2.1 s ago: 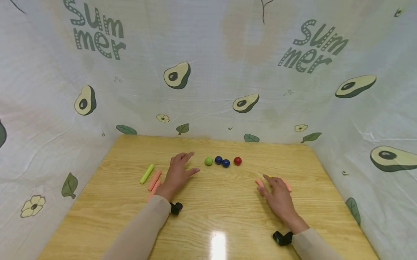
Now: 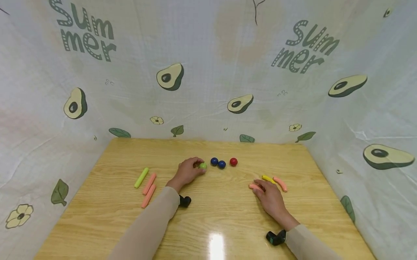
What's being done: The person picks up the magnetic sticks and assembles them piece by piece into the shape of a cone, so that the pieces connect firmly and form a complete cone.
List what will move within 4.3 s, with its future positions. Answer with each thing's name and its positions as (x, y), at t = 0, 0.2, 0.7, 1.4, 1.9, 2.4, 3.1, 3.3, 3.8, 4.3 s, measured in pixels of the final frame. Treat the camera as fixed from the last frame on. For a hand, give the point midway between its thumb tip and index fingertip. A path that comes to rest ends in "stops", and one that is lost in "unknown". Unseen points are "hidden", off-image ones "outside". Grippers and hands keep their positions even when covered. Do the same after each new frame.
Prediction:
green magnetic ball: (203, 166) (202, 169) (201, 173) (202, 180) (203, 181) (204, 183) (205, 183) (205, 184) (205, 182) (208, 184)
curved pink magnetic stick: (255, 186) (255, 187) (253, 185) (239, 182) (229, 182) (218, 182) (216, 183) (216, 183) (214, 188) (207, 197)
left hand: (205, 168) (204, 171) (205, 175) (204, 182) (206, 184) stops
right hand: (256, 187) (256, 189) (254, 188) (240, 184) (228, 183) (218, 184) (216, 185) (216, 186) (216, 187) (213, 193)

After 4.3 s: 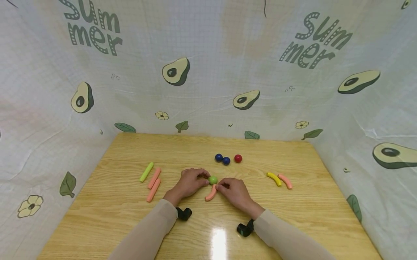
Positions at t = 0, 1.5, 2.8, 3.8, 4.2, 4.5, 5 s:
green magnetic ball: (213, 180) (216, 186) (216, 188) stops
left hand: (211, 181) (207, 195) (210, 193) stops
right hand: (217, 189) (216, 188) (217, 192) (236, 189) (253, 182) (272, 176) (280, 181)

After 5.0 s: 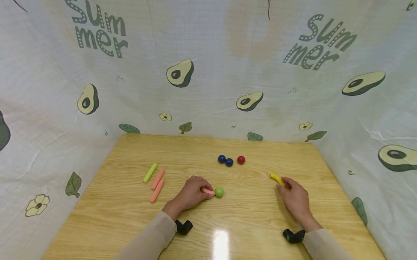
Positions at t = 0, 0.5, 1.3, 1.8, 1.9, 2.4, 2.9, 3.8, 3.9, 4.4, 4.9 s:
curved yellow magnetic stick: (278, 179) (270, 178) (270, 176) (267, 176) (263, 176) (253, 174) (249, 176) (248, 176) (248, 176) (249, 177) (242, 183)
right hand: (284, 183) (276, 182) (271, 178) (266, 179) (265, 179) (259, 177) (252, 176) (247, 178) (246, 178) (248, 178) (239, 185)

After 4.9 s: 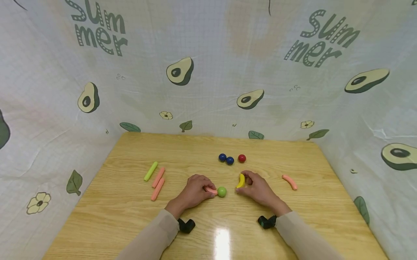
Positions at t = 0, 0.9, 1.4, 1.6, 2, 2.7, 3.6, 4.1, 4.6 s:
green magnetic ball: (222, 191) (226, 193) (227, 193) (227, 193) (227, 194) (227, 194) (221, 192) (216, 190) (212, 190)
curved yellow magnetic stick: (242, 181) (237, 185) (236, 185) (236, 185) (236, 186) (236, 186) (232, 187) (227, 187) (224, 188)
right hand: (240, 183) (235, 187) (234, 187) (234, 188) (234, 188) (234, 187) (233, 187) (229, 187) (227, 188)

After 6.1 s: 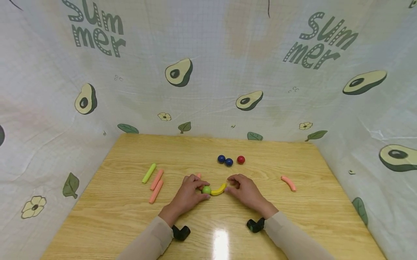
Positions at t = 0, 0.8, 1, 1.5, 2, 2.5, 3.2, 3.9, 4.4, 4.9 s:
red magnetic ball: (240, 160) (240, 160) (240, 159) (242, 160) (240, 164) (230, 175) (225, 179) (226, 180) (226, 181) (229, 184)
right hand: (227, 187) (246, 159) (244, 159) (244, 160) (242, 166) (231, 177) (226, 182) (226, 182) (227, 182) (229, 186)

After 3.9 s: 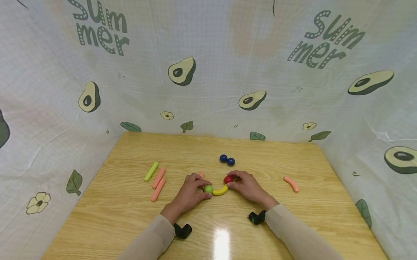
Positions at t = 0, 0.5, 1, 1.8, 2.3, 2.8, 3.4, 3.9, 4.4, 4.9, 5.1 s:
curved pink magnetic stick: (201, 176) (202, 176) (205, 176) stops
red magnetic ball: (228, 180) (229, 181) (231, 184) (232, 188) (232, 188) (232, 188) (231, 193) stops
right hand: (228, 182) (229, 182) (231, 185) (232, 191) (233, 191) (232, 191) (232, 196) (230, 198) (232, 196) (259, 184) (277, 178)

